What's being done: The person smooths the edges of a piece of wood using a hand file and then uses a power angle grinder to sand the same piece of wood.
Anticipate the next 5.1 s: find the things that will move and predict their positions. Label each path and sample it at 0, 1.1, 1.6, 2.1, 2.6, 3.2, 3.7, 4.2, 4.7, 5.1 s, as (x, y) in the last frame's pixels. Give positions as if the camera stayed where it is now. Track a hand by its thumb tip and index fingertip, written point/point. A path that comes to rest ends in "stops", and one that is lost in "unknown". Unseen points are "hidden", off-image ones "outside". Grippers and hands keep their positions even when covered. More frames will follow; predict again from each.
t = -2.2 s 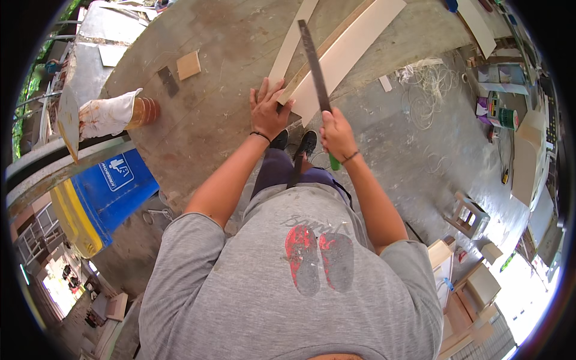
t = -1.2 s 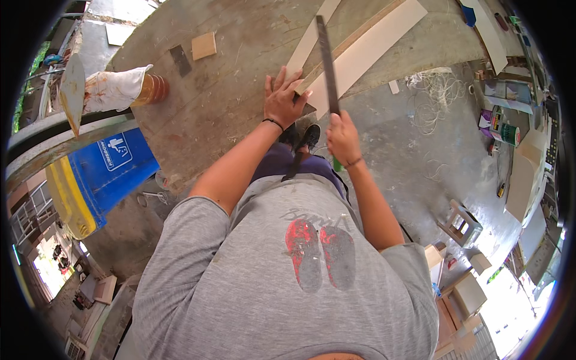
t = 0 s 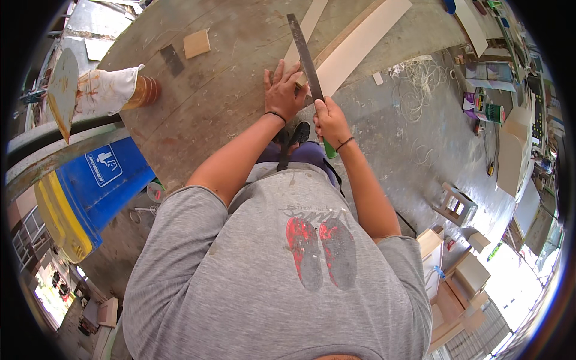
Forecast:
metal hand file with green handle: (312, 81) (295, 83) (395, 107) (364, 98) (331, 74) (334, 40) (401, 68) (378, 90) (344, 38) (361, 60)
long L-shaped laminated wood piece: (349, 47) (344, 47) (334, 19) (352, 40) (355, 42) (353, 43) (351, 32) (366, 42) (368, 44) (369, 49)
left hand: (306, 86)/(300, 73) (306, 84)/(297, 67) (289, 59)/(293, 69) (302, 85)/(295, 75) (304, 86)/(296, 75) (303, 87)/(294, 76) (315, 63)/(304, 62) (310, 67)/(298, 62) (315, 70)/(303, 67) (316, 73)/(306, 71)
right hand: (316, 102)/(316, 108) (302, 104)/(299, 107) (370, 138)/(374, 139) (372, 141)/(379, 116) (353, 97)/(342, 80) (359, 60)/(348, 46) (405, 106)/(408, 90) (397, 117)/(392, 101) (368, 60)/(357, 45) (385, 83)/(375, 67)

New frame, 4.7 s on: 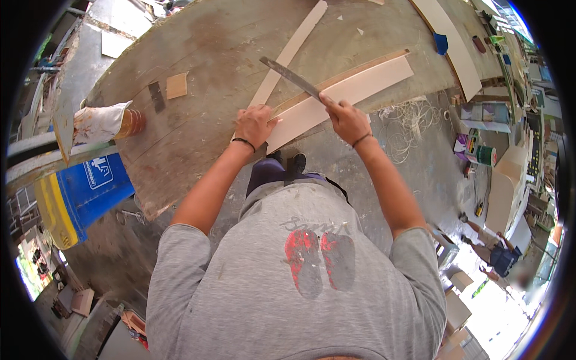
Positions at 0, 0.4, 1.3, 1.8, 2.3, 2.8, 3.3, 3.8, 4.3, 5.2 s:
metal hand file with green handle: (309, 88) (326, 110) (342, 97) (329, 78) (332, 68) (337, 65) (339, 68) (343, 65) (356, 72) (368, 71)
left hand: (279, 120)/(268, 116) (279, 123)/(270, 120) (280, 117)/(269, 109) (297, 106)/(284, 103) (295, 107)/(282, 104) (293, 108)/(279, 106) (292, 108)/(281, 106) (291, 110)/(281, 106) (295, 111)/(284, 107) (339, 88)/(325, 87)
right hand: (332, 111)/(320, 96) (349, 134)/(339, 118) (367, 121)/(358, 105) (354, 97)/(344, 84) (357, 88)/(347, 76) (358, 82)/(349, 69) (360, 85)/(351, 72) (365, 84)/(356, 72) (377, 93)/(369, 79) (386, 91)/(379, 77)

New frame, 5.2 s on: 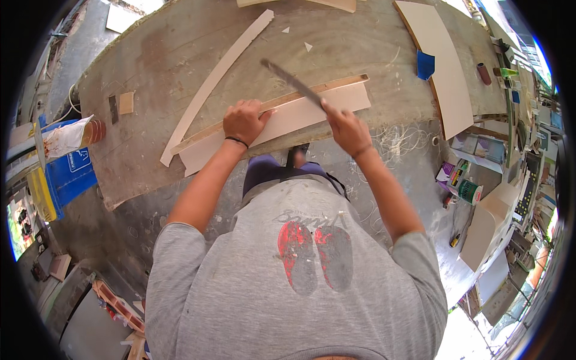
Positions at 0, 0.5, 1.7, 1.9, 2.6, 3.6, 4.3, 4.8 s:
metal hand file with green handle: (311, 94) (329, 85) (377, 104) (380, 99) (380, 83) (358, 104) (354, 74) (357, 90)
long L-shaped laminated wood piece: (275, 117) (275, 116) (282, 117) (282, 113) (285, 110) (279, 117) stops
left hand: (273, 112)/(259, 109) (271, 112)/(257, 109) (359, 101)/(348, 76) (360, 98)/(347, 78) (353, 90)/(344, 76) (309, 98)/(292, 96) stops
right hand: (329, 118)/(322, 102) (351, 106)/(342, 92) (388, 114)/(381, 100) (388, 107)/(380, 94) (386, 89)/(375, 77) (380, 127)/(374, 111) (379, 94)/(370, 80) (379, 105)/(372, 90)

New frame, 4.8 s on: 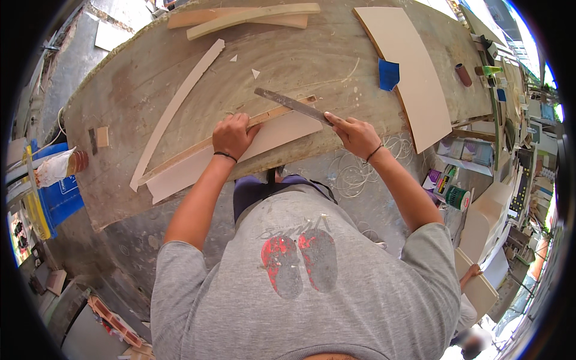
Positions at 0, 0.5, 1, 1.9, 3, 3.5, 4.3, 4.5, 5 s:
metal hand file with green handle: (311, 112) (291, 121) (317, 107) (366, 133) (363, 163) (359, 170) (357, 178) (360, 194) (357, 173)
long L-shaped laminated wood piece: (234, 144) (232, 145) (232, 145) (228, 115) (247, 82) (247, 89) (251, 130) stops
left hand: (261, 125)/(245, 124) (260, 124)/(244, 123) (260, 123)/(244, 122) (240, 92)/(240, 85) (170, 67)/(181, 64) (188, 95)/(197, 91) (244, 159)/(249, 159) (293, 143)/(290, 114) (295, 123)/(289, 116)
right hand: (336, 125)/(326, 110) (312, 141)/(304, 125) (331, 129)/(327, 113) (364, 148)/(367, 136) (347, 179)/(359, 166) (342, 178)/(354, 167) (350, 186)/(346, 181) (354, 199)/(349, 194) (350, 187)/(344, 185)

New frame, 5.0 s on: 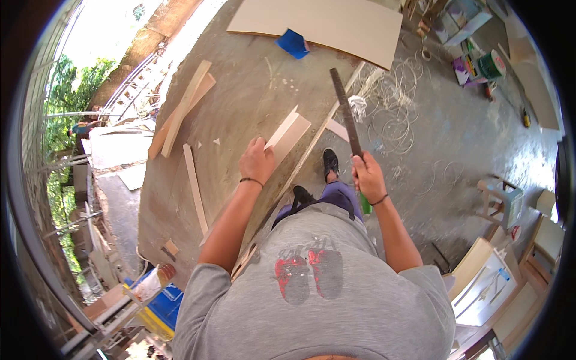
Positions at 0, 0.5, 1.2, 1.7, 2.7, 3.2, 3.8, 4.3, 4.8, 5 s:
metal hand file with green handle: (353, 139) (315, 138) (301, 137) (300, 139) (308, 138) (307, 136) (295, 135) (289, 135) (311, 146) (308, 153)
blue plastic scraper: (292, 43) (292, 43) (292, 43) (292, 43) (292, 43) (241, 45) (223, 63) stops
left hand: (272, 147)/(265, 146) (310, 130)/(282, 121) (311, 132)/(279, 122) (307, 128)/(283, 119) (285, 60)/(283, 70) (249, 46)/(249, 53) (304, 136)/(284, 126) (300, 126)/(283, 126) (304, 140)/(279, 131) (308, 142)/(279, 134)
right hand: (356, 157)/(351, 159) (320, 154)/(320, 159) (306, 156)/(310, 162) (299, 155)/(303, 160) (309, 152)/(315, 155) (309, 152)/(313, 156) (292, 151)/(297, 156) (285, 146)/(292, 149) (307, 156)/(308, 163) (303, 165)/(304, 170)

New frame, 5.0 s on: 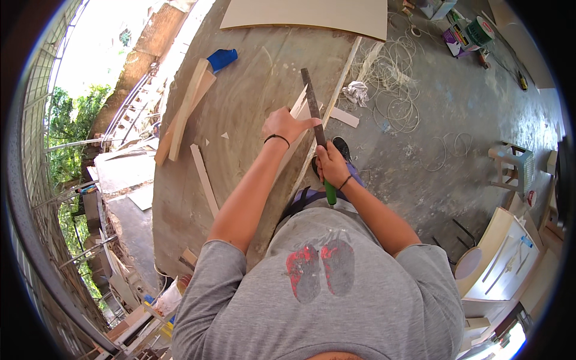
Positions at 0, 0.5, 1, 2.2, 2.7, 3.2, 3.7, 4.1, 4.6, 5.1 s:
metal hand file with green handle: (320, 135) (314, 132) (301, 126) (319, 136) (301, 131) (300, 128) (307, 136) (328, 125) (320, 131) (329, 129)
long L-shaped laminated wood piece: (278, 162) (278, 166) (276, 162) (270, 155) (273, 150) (272, 153) (269, 166) (267, 172) (264, 172) (268, 160)
left hand: (319, 123)/(288, 120) (321, 126)/(291, 121) (306, 119)/(293, 120) (311, 110)/(283, 113) (295, 108)/(283, 110) (298, 116)/(275, 118) (310, 124)/(282, 125) (289, 128)/(287, 131) (288, 124)/(287, 128) (282, 126)/(280, 130)
right hand: (316, 147)/(318, 153) (313, 146)/(315, 151) (298, 140)/(303, 146) (316, 147)/(320, 153) (297, 143)/(302, 147) (297, 140)/(303, 142) (303, 149)/(306, 154) (331, 134)/(336, 141) (320, 140)/(325, 147) (332, 137)/(335, 143)

